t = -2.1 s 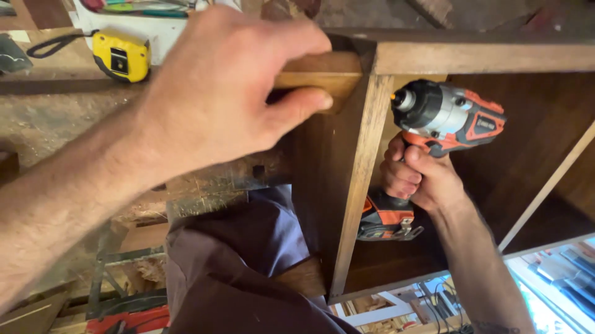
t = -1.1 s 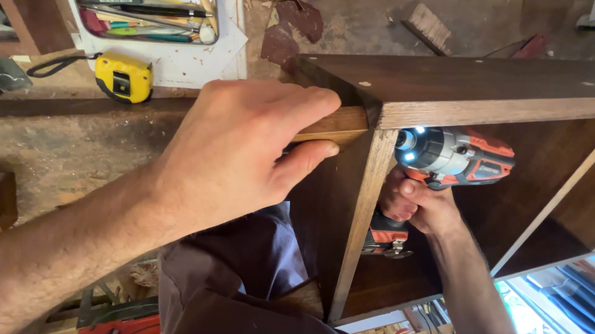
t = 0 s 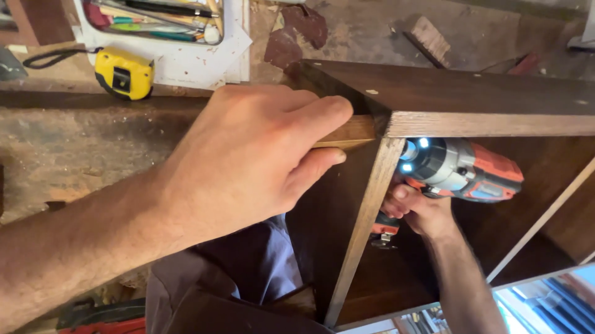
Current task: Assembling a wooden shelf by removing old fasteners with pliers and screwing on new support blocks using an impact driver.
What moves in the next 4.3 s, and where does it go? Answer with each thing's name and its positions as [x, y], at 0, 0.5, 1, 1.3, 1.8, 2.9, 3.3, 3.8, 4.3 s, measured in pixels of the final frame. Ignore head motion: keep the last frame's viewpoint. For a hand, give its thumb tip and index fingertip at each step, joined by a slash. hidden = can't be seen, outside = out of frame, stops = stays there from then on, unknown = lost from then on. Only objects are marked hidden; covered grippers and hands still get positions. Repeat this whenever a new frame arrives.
orange and black impact driver: [448, 178] [462, 178] [448, 183] [443, 180] [417, 177] [420, 186] [430, 182] stops
tapered wooden support block: [342, 134] [349, 138] [355, 137] [338, 137] [321, 139] [321, 143] [325, 145] [327, 144] [330, 141]
left hand: [339, 160]/[338, 124] [311, 142]/[314, 117] [339, 165]/[316, 135] [329, 166]/[316, 132] [332, 164]/[322, 117] [335, 163]/[323, 127] [336, 164]/[330, 121] [338, 164]/[329, 122] [342, 162]/[325, 128]
right hand: [394, 193]/[398, 193] [421, 200]/[414, 172] [399, 195]/[395, 190] [395, 190]/[402, 195] [381, 191]/[390, 200] [396, 206]/[397, 210] [407, 199]/[405, 206] [409, 198]/[406, 205] [400, 200]/[402, 205]

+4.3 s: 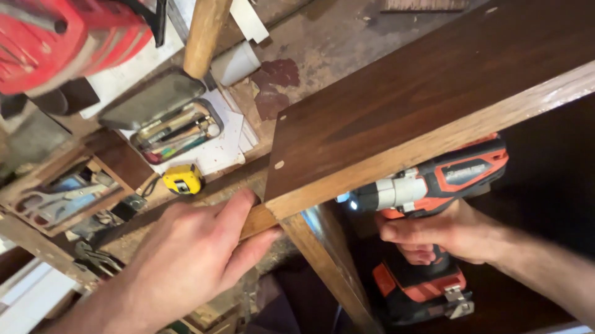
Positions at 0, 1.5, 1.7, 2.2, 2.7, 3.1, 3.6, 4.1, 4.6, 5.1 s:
orange and black impact driver: [428, 199] [415, 181] [428, 172] [455, 161] [417, 186] [445, 174] [460, 173] [411, 191] [387, 207] [390, 208]
tapered wooden support block: [255, 222] [232, 228] [233, 225] [233, 227] [242, 221] [208, 226] [214, 231] [216, 226] [224, 221] [238, 212]
left hand: [274, 235]/[247, 212] [217, 242]/[230, 237] [221, 243]/[227, 242] [218, 233]/[227, 244] [226, 240]/[236, 238] [193, 234]/[197, 231] [228, 262]/[217, 244] [229, 254]/[211, 245] [238, 248]/[217, 242] [253, 238]/[215, 239]
right hand: [383, 236]/[396, 237] [419, 201]/[430, 239] [424, 193]/[437, 231] [444, 184]/[461, 217] [418, 205]/[406, 227] [447, 200]/[462, 231] [451, 202]/[476, 238] [407, 221]/[401, 234] [383, 232]/[375, 240] [385, 238]/[375, 243]

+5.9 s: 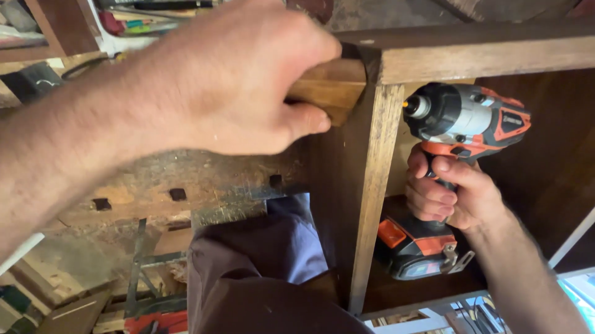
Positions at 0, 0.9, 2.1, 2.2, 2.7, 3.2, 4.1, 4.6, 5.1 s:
tapered wooden support block: [327, 88] [328, 94] [320, 98] [321, 99] [321, 102] [322, 100] [330, 99] [329, 100] [326, 106]
left hand: [321, 129]/[297, 117] [329, 136]/[290, 114] [320, 130]/[310, 101] [320, 132]/[311, 96] [320, 134]/[303, 109] [326, 132]/[306, 97] [316, 131]/[299, 103] [315, 130]/[303, 105] [318, 137]/[314, 98]
right hand: [438, 166]/[423, 175] [431, 172]/[420, 180] [426, 167]/[415, 175] [426, 168]/[417, 171] [424, 169]/[425, 178] [422, 164]/[428, 176] [412, 163]/[421, 176] [409, 167]/[413, 174] [402, 169]/[409, 176]

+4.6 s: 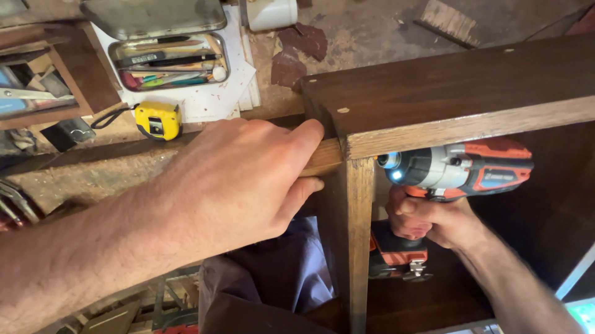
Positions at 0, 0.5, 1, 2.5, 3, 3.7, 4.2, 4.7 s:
orange and black impact driver: [444, 184] [446, 184] [429, 188] [503, 223] [535, 326] outside outside outside
tapered wooden support block: [320, 158] [317, 162] [295, 172] [304, 175] [246, 178] [257, 163] hidden hidden
left hand: [308, 185]/[296, 163] [311, 192]/[307, 154] [313, 191]/[289, 161] [323, 204]/[328, 134] [255, 218]/[251, 167] [256, 185]/[264, 142] [276, 174]/[270, 202] [284, 144]/[283, 155]
right hand: [403, 209]/[409, 213] [399, 207]/[407, 213] [384, 208]/[395, 212] [454, 233]/[443, 213] [520, 325]/[506, 296] [448, 323]/[427, 295] outside/[445, 311] outside/[429, 332]

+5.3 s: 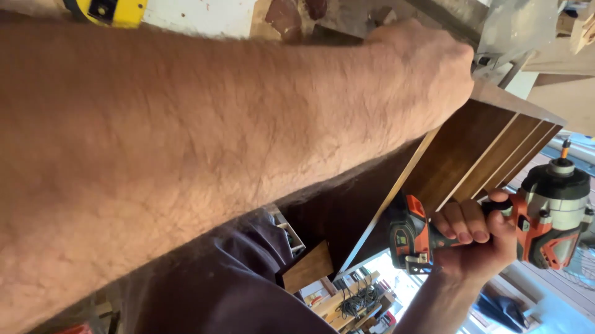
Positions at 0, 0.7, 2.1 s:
orange and black impact driver: [521, 227] [496, 211] [375, 159]
tapered wooden support block: hidden [424, 115] [372, 106]
left hand: [414, 99]/[403, 98] [411, 134]/[376, 134] [373, 124]/[357, 103]
right hand: [495, 218]/[499, 199] [478, 216]/[471, 202] [376, 176]/[361, 171]

